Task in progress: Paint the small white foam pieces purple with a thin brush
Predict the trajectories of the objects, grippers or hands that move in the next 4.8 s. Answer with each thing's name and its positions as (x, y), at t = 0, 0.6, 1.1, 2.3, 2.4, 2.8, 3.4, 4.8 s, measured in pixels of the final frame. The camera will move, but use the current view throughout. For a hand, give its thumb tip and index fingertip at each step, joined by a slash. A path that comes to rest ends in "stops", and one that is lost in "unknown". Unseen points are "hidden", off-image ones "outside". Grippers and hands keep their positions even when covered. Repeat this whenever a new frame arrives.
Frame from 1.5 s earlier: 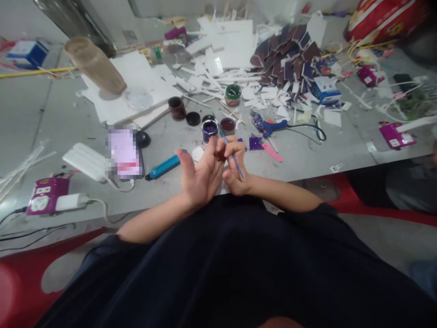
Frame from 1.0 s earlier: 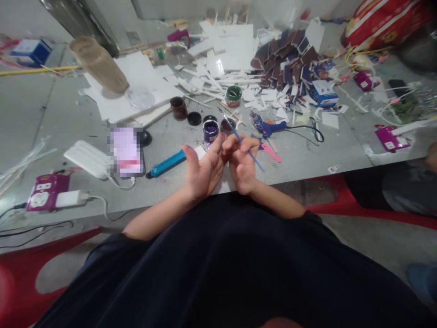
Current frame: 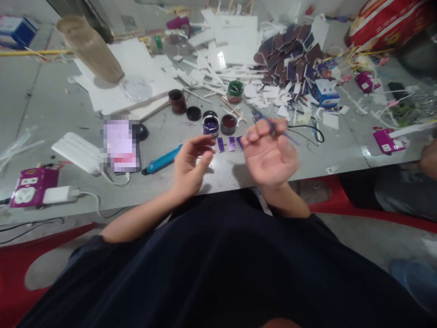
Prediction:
thin blue paintbrush: (274, 129) (271, 116) (266, 125) (271, 133) (271, 133) (270, 132) (263, 134) (265, 133)
left hand: (213, 152)/(211, 143) (194, 156)/(190, 166) (213, 176)/(207, 174) (197, 159)/(199, 150) (197, 159)/(199, 150) (198, 158)/(199, 150) (197, 159)/(199, 152) (200, 162)/(200, 155)
right hand: (278, 135)/(273, 134) (255, 148)/(263, 139) (260, 143)/(262, 138) (261, 137)/(255, 145) (260, 136)/(255, 144) (259, 133)/(257, 143) (253, 137)/(249, 145) (258, 140)/(246, 144)

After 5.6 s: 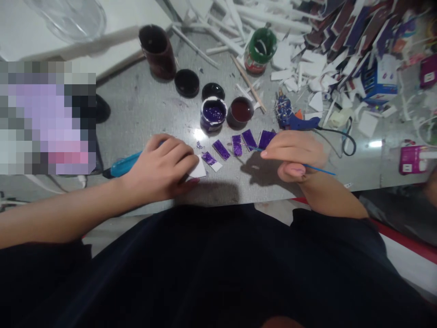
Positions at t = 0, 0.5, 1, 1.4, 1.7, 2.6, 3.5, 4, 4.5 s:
thin blue paintbrush: (295, 162) (261, 164) (256, 166) (256, 164) (256, 162) (252, 120) (254, 156) stops
left hand: (193, 172)/(193, 167) (202, 193)/(218, 174) stops
right hand: (290, 173)/(259, 160) (241, 166)/(241, 174) (239, 170)/(239, 174) (238, 167)/(237, 171) (240, 165)/(238, 170) (251, 121)/(235, 122) (249, 162)/(235, 162) (250, 157)/(237, 161) (251, 157)/(240, 163)

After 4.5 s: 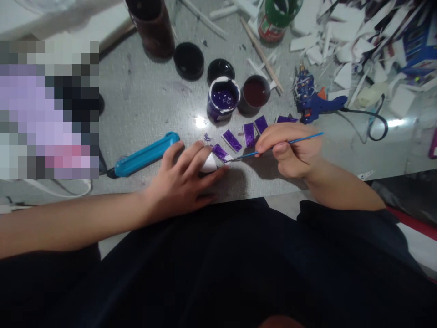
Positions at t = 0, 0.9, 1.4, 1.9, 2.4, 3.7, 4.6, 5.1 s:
thin blue paintbrush: (274, 148) (273, 142) (276, 145) (269, 142) (272, 145) (285, 142) stops
right hand: (272, 151)/(255, 157) (274, 144)/(255, 148) (271, 147)/(253, 152) (266, 147)/(250, 148) (264, 151)/(251, 153) (282, 143)/(261, 150) (282, 143)/(259, 145) (280, 141)/(263, 150)

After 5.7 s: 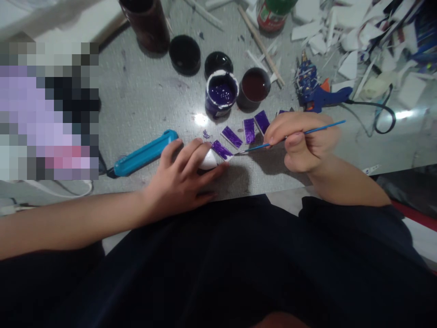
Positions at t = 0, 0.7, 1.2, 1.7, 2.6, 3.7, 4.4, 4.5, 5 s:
thin blue paintbrush: (289, 138) (285, 139) (280, 142) (277, 143) (280, 144) (284, 148) (294, 140) (297, 139) (304, 139)
left hand: (211, 189)/(228, 163) (211, 188)/(227, 162) (211, 189)/(228, 163) (210, 189)/(228, 165) (211, 190)/(228, 164) (210, 191)/(228, 164) (211, 189)/(228, 165) (213, 189)/(227, 166) (196, 174)/(197, 187)
right hand: (283, 137)/(265, 146) (277, 141)/(258, 146) (273, 145)/(257, 151) (272, 146)/(256, 151) (272, 144)/(260, 152) (279, 151)/(264, 157) (289, 139)/(271, 147) (293, 138)/(272, 146) (311, 135)/(277, 141)

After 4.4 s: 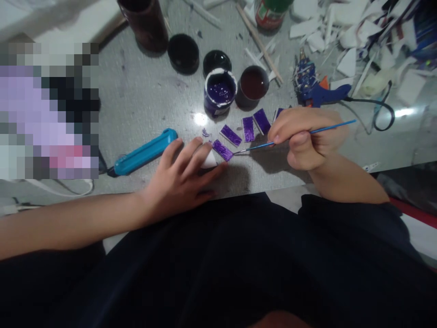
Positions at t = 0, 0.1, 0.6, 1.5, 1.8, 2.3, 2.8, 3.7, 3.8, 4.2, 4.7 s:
thin blue paintbrush: (293, 138) (295, 137) (302, 136) (306, 87) (272, 76) (285, 63) (275, 79) (258, 134) (256, 135) (250, 128) (254, 122)
left hand: (211, 188)/(227, 163) (212, 187)/(227, 164) (195, 172)/(197, 185) (198, 189)/(180, 189) (188, 170)/(192, 172) (191, 169)/(194, 165) (196, 177)/(198, 172) (195, 180)/(197, 167) stops
right hand: (287, 136)/(270, 145) (292, 135)/(271, 144) (309, 132)/(276, 139) (316, 81)/(282, 84) (280, 60)/(255, 80) (292, 43)/(262, 79) (279, 63)/(257, 86) (256, 132)/(244, 144) (251, 130)/(242, 144) (244, 124)/(237, 134) (254, 116)/(240, 128)

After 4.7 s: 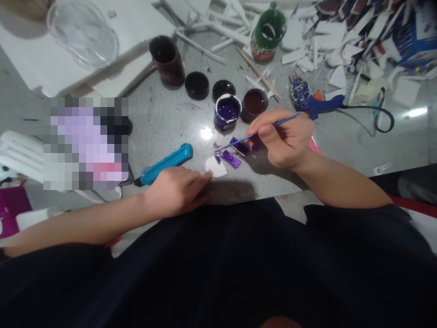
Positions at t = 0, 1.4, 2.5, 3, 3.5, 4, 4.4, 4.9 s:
right hand: (258, 128)/(246, 139) (253, 133)/(244, 145) (253, 136)/(240, 143) (253, 140)/(240, 144) stops

